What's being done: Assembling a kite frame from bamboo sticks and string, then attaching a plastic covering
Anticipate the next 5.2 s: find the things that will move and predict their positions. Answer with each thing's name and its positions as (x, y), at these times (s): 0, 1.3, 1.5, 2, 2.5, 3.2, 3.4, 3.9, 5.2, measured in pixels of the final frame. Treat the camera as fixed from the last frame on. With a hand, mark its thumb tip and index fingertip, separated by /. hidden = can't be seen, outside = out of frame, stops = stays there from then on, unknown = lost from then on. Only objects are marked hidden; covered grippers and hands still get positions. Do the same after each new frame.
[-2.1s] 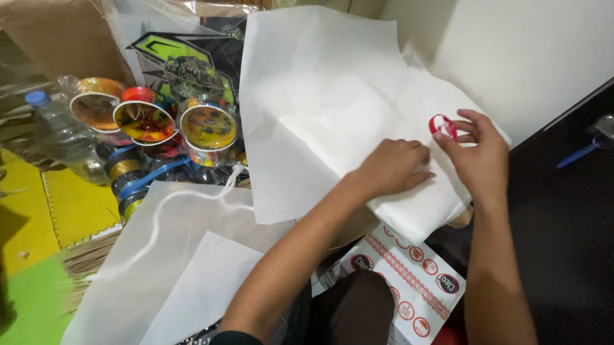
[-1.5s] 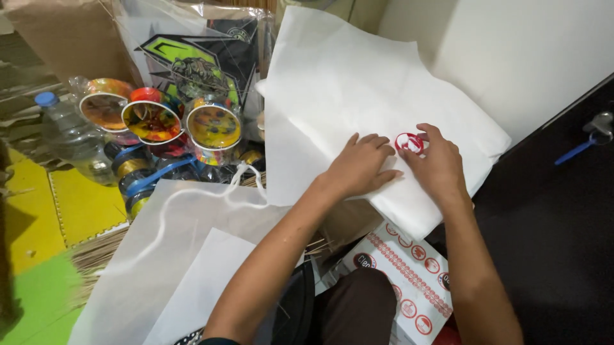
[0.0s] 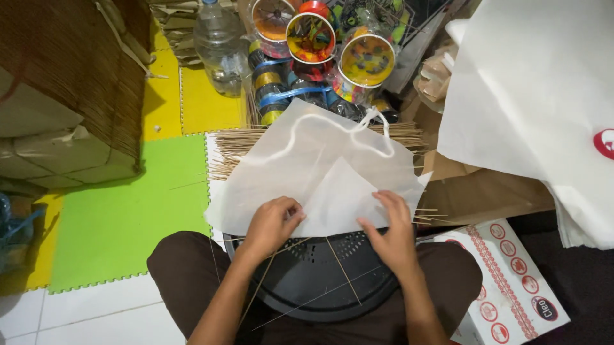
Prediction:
bamboo and string kite frame: (278, 247) (276, 255) (275, 255) (271, 278) (255, 300) (238, 299) (223, 306) (161, 317) (236, 219)
left hand: (302, 218)/(301, 212) (273, 291)/(266, 280) (266, 296)/(258, 286) (255, 328)/(255, 303) (244, 329)/(239, 309) (233, 323)/(229, 306) (213, 316)/(216, 315) (145, 333)/(150, 333) (241, 217)/(244, 210)
right hand: (360, 219)/(372, 195) (306, 282)/(302, 269) (297, 288)/(293, 274) (287, 283)/(275, 268) (258, 297)/(258, 298) (255, 292)/(261, 291) (250, 296)/(252, 285) (213, 297)/(215, 292) (351, 205)/(366, 174)

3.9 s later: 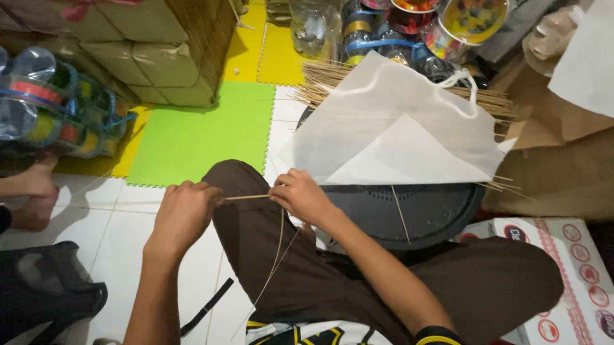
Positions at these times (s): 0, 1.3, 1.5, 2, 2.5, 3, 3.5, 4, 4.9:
translucent white plastic sheet: (393, 129) (389, 129) (395, 134) (395, 148) (382, 159) (374, 151) stops
bamboo and string kite frame: (225, 199) (312, 127) (333, 119) (348, 94) (359, 92) (351, 110) (355, 141) (386, 150) (383, 144)
left hand: (215, 201)/(218, 205) (319, 122)/(323, 118) (339, 117)/(344, 112) (357, 89)/(361, 84) (373, 82)/(376, 78) (367, 96)/(371, 93) (369, 110)/(368, 110) (392, 123)/(383, 127) (371, 121)/(366, 125)
right hand: (271, 198)/(272, 196) (415, 156)/(438, 131) (427, 155)/(433, 144) (451, 233)/(442, 223) (391, 190)/(400, 157) (372, 174)/(381, 145) (427, 169)/(411, 167) (458, 170)/(461, 167) (396, 165)/(401, 157)

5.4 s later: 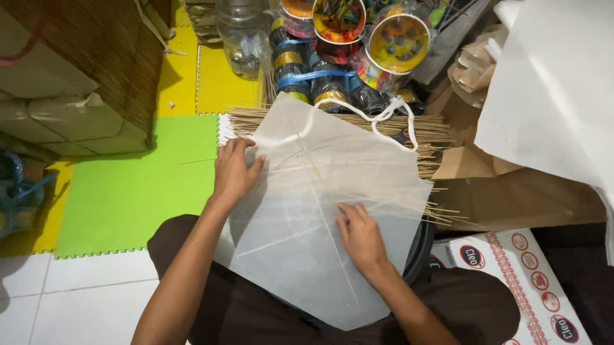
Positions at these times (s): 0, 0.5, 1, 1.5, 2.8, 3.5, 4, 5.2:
translucent white plastic sheet: (317, 209) (310, 209) (308, 207) (309, 209) (241, 180) (165, 126) (314, 92) (463, 124)
bamboo and string kite frame: (326, 196) (320, 206) (316, 204) (317, 202) (347, 191) stops
left hand: (262, 161)/(253, 146) (248, 146)/(248, 137) (251, 144)/(247, 132) (280, 178)/(279, 153) (148, 151)/(137, 135) (285, 206)/(286, 192) (344, 268)/(330, 213) (394, 112)/(392, 94)
right hand: (338, 218)/(338, 208) (328, 230)/(328, 218) (324, 228)/(324, 216) (332, 227)/(333, 211) (345, 201)/(345, 185) (233, 255)/(242, 178) (363, 177)/(368, 153) (550, 214)/(512, 164)

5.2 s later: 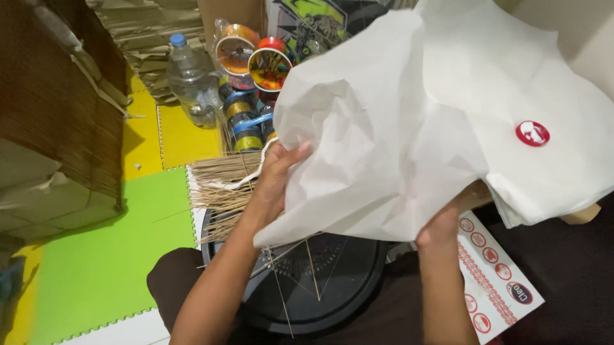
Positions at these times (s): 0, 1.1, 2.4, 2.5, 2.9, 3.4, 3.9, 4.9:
translucent white plastic sheet: (369, 144) (486, 274) (505, 287) (498, 282) (488, 288) (496, 285) (508, 286) (507, 302)
left hand: (310, 147)/(310, 132) (365, 232)/(394, 215) (471, 260)/(482, 248) (477, 296)/(479, 274) (419, 279)/(451, 271) (453, 294)/(453, 272) (477, 278)/(448, 262) (445, 281)/(433, 269)
right hand: (456, 198)/(426, 164) (577, 332)/(573, 315) (560, 318)/(569, 326) (559, 313)/(564, 314) (545, 312)/(552, 319) (460, 284)/(486, 277) (454, 287)/(485, 273) (432, 308)/(444, 281)

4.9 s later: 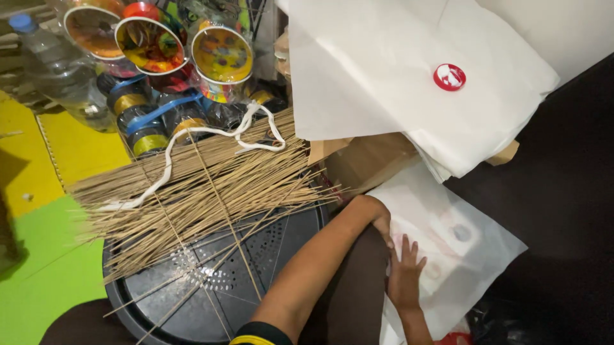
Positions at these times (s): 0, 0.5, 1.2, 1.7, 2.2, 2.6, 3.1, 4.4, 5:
red bottle cap with white glue: (449, 77) (449, 77) (449, 77) (449, 77) (442, 78) (461, 67) (481, 73) (462, 86) hidden
translucent white plastic sheet: (446, 249) (444, 249) (447, 246) (419, 239) stops
translucent white plastic sheet: (379, 67) (379, 67) (379, 67) (379, 67) (374, 47) (376, 23) (342, 55) (219, 179) (205, 210)
left hand: (389, 244)/(377, 233) (397, 236)/(379, 222) (398, 234)/(390, 216) (395, 223)/(386, 213) (353, 137)/(355, 118) (323, 93)/(334, 95) (209, 81)/(198, 82) (80, 202)/(73, 202) (96, 206)/(97, 206)
right hand: (384, 270)/(390, 241) (400, 262)/(402, 235) (403, 230)/(412, 221) (455, 195)/(453, 199) (426, 88)/(463, 57) (446, 76)/(474, 48) (467, 80)/(499, 56) (277, 217)/(276, 218) (203, 323)/(190, 291)

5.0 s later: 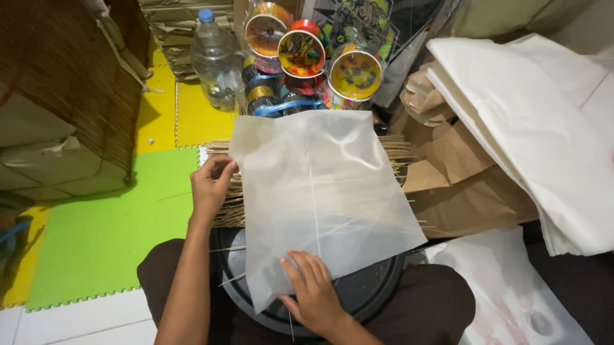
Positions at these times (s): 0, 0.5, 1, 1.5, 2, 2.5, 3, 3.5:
translucent white plastic sheet: (321, 196) (314, 194) (333, 192) (333, 185) (426, 154) (448, 139) (358, 197) (330, 203)
bamboo and string kite frame: (315, 201) (315, 201) (315, 201) (304, 208) (280, 209) (215, 148) (73, 103) hidden
left hand: (234, 164)/(234, 164) (217, 188)/(223, 170) (240, 175)/(234, 167) (232, 170)/(231, 173) (204, 172)/(205, 175) (138, 173)/(144, 174) (84, 175)/(89, 177) (30, 179)/(42, 182)
right hand: (278, 293)/(280, 261) (305, 272)/(310, 254) (377, 241)/(410, 224) (405, 237)/(446, 226) (511, 240)/(577, 248) (543, 233)/(568, 230) (322, 254)/(309, 244) (268, 275)/(259, 269)

